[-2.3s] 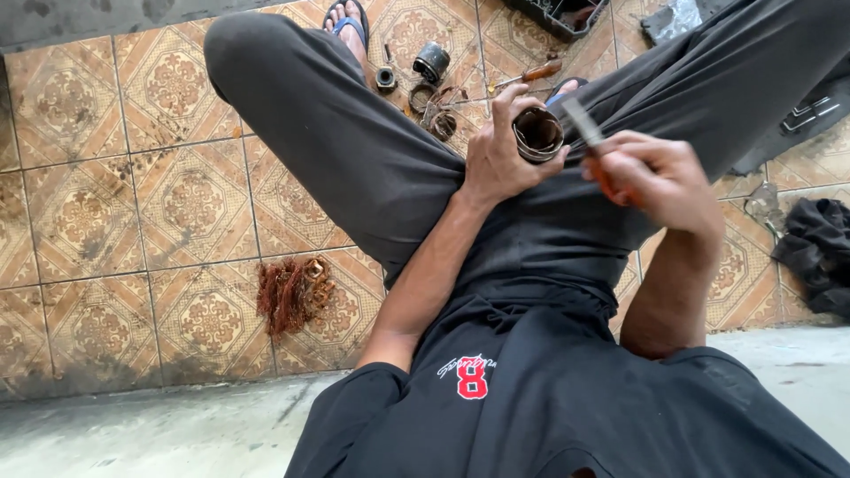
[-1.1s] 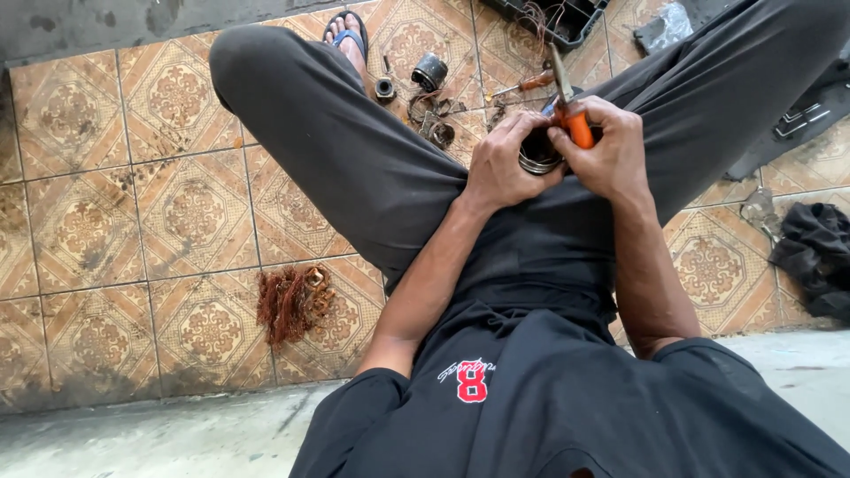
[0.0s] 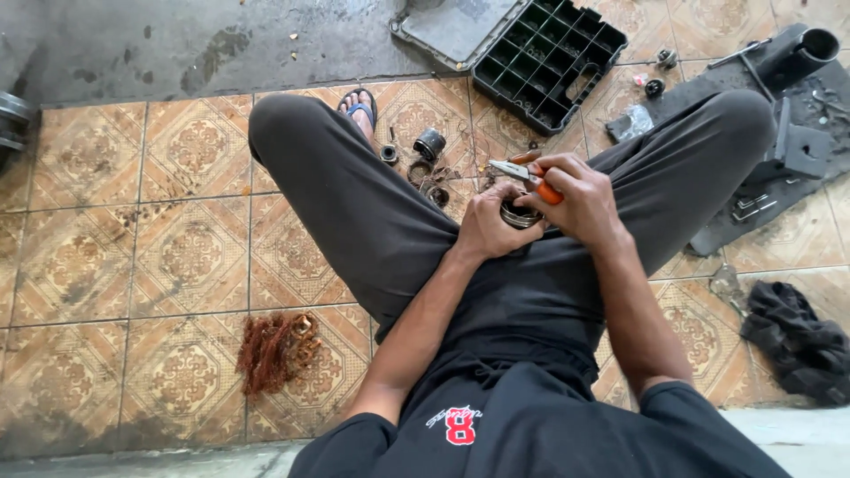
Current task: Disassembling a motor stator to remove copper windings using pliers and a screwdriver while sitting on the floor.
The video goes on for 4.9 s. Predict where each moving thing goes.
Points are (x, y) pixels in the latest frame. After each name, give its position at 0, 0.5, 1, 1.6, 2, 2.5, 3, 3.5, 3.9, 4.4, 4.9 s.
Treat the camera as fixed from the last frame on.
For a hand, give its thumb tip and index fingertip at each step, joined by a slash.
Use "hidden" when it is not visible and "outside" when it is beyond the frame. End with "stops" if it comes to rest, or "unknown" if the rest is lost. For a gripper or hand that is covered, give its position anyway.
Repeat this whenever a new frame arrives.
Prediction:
cylindrical metal motor stator: (521, 210) (496, 195) (473, 190) (468, 188) (470, 189) (488, 186) (523, 221) (530, 226) (535, 216) (538, 185) (537, 182)
orange-handled pliers: (529, 177) (599, 168) (561, 178) (555, 179) (554, 193) (518, 228) hidden hidden hidden (549, 230) (550, 227)
thin copper wire strands: hidden hidden hidden hidden hidden hidden (433, 204) (444, 209) (456, 195) hidden hidden
left hand: (547, 226)/(524, 205) (488, 167)/(488, 176) (446, 161)/(457, 167) (440, 157)/(450, 172) (443, 154)/(451, 170) (483, 169)/(470, 186) (561, 242)/(529, 224) (564, 246)/(537, 234) (573, 227)/(546, 226) (570, 199)/(536, 161) (570, 217)/(534, 153)
right hand: (518, 191)/(544, 189) (597, 168)/(587, 194) (567, 168)/(552, 199) (553, 169)/(553, 211) (559, 183)/(545, 204) (520, 233)/(531, 257) (512, 264)/(522, 261) (529, 252)/(519, 249) (525, 242)/(520, 243) (519, 239)/(528, 240) (514, 233)/(525, 237)

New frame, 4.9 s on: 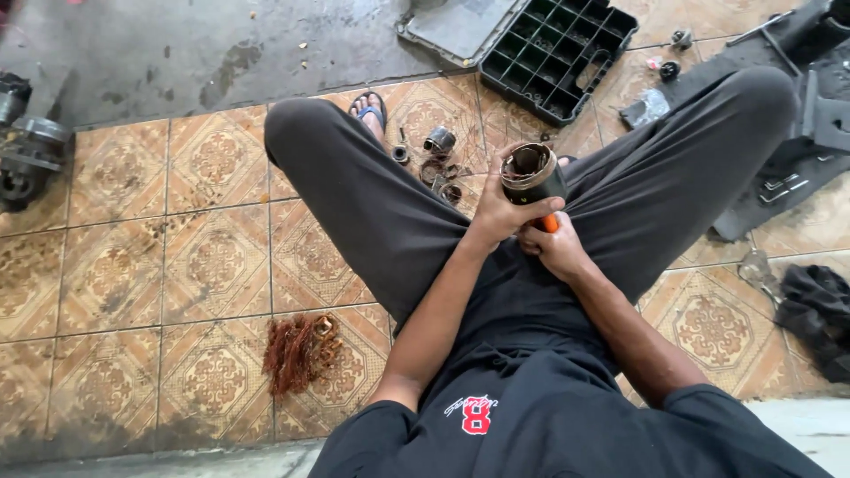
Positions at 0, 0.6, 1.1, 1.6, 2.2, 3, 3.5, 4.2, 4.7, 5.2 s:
cylindrical metal motor stator: (531, 177) (525, 177) (523, 177) (521, 176) (522, 176) (521, 176) (522, 175) (515, 177) (492, 189) (479, 182)
orange-handled pliers: (549, 222) (542, 223) (538, 219) (538, 216) (539, 216) (538, 216) (539, 217) (537, 216) (520, 227) (516, 225)
left hand: (565, 209)/(527, 149) (562, 201)/(544, 167) (560, 187)/(539, 166) (555, 181)/(535, 164) (555, 179)/(535, 164) (550, 181)/(533, 163) (553, 179)/(534, 161) (544, 178)/(519, 158) (515, 177)/(498, 158) (445, 165)/(482, 156)
right hand: (513, 230)/(524, 233) (513, 230)/(523, 233) (511, 226)/(518, 229) (511, 226)/(518, 227) (510, 225)/(518, 227) (511, 227)/(518, 228) (512, 226)/(519, 229) (512, 225)/(518, 229) (499, 234)/(499, 236) (507, 236)/(510, 235)

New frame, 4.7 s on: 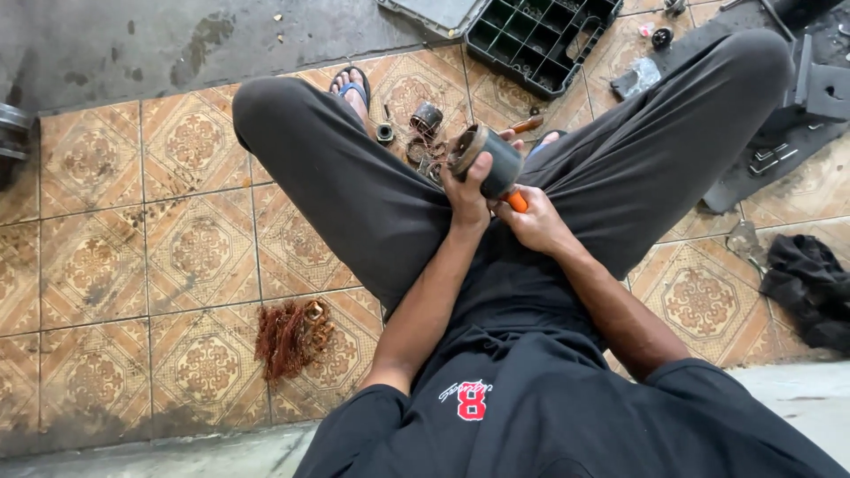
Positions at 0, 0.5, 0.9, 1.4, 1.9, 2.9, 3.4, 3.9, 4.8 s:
cylindrical metal motor stator: (485, 161) (470, 153) (465, 154) (471, 155) (511, 170) (517, 170) (522, 170) (533, 163) (523, 137)
orange-handled pliers: (514, 199) (509, 198) (504, 201) (537, 222) (588, 158) (547, 176) (623, 149) (641, 73) hidden
thin copper wire strands: hidden hidden hidden hidden hidden hidden (577, 148) (580, 93) (525, 80)
left hand: (509, 147)/(491, 126) (434, 136)/(473, 125) (436, 140)/(455, 124) (467, 152)/(453, 119) (538, 187)/(496, 128) (552, 192)/(516, 124) (562, 190)/(529, 119) (551, 175)/(530, 129) (550, 155)/(538, 113)
right hand: (492, 208)/(492, 209) (501, 209)/(504, 208) (503, 209)/(511, 203) (557, 243)/(537, 200) (619, 173)/(587, 126) (571, 192)/(558, 170) (592, 149)/(605, 149) (606, 77)/(624, 83) (554, 59)/(560, 62)

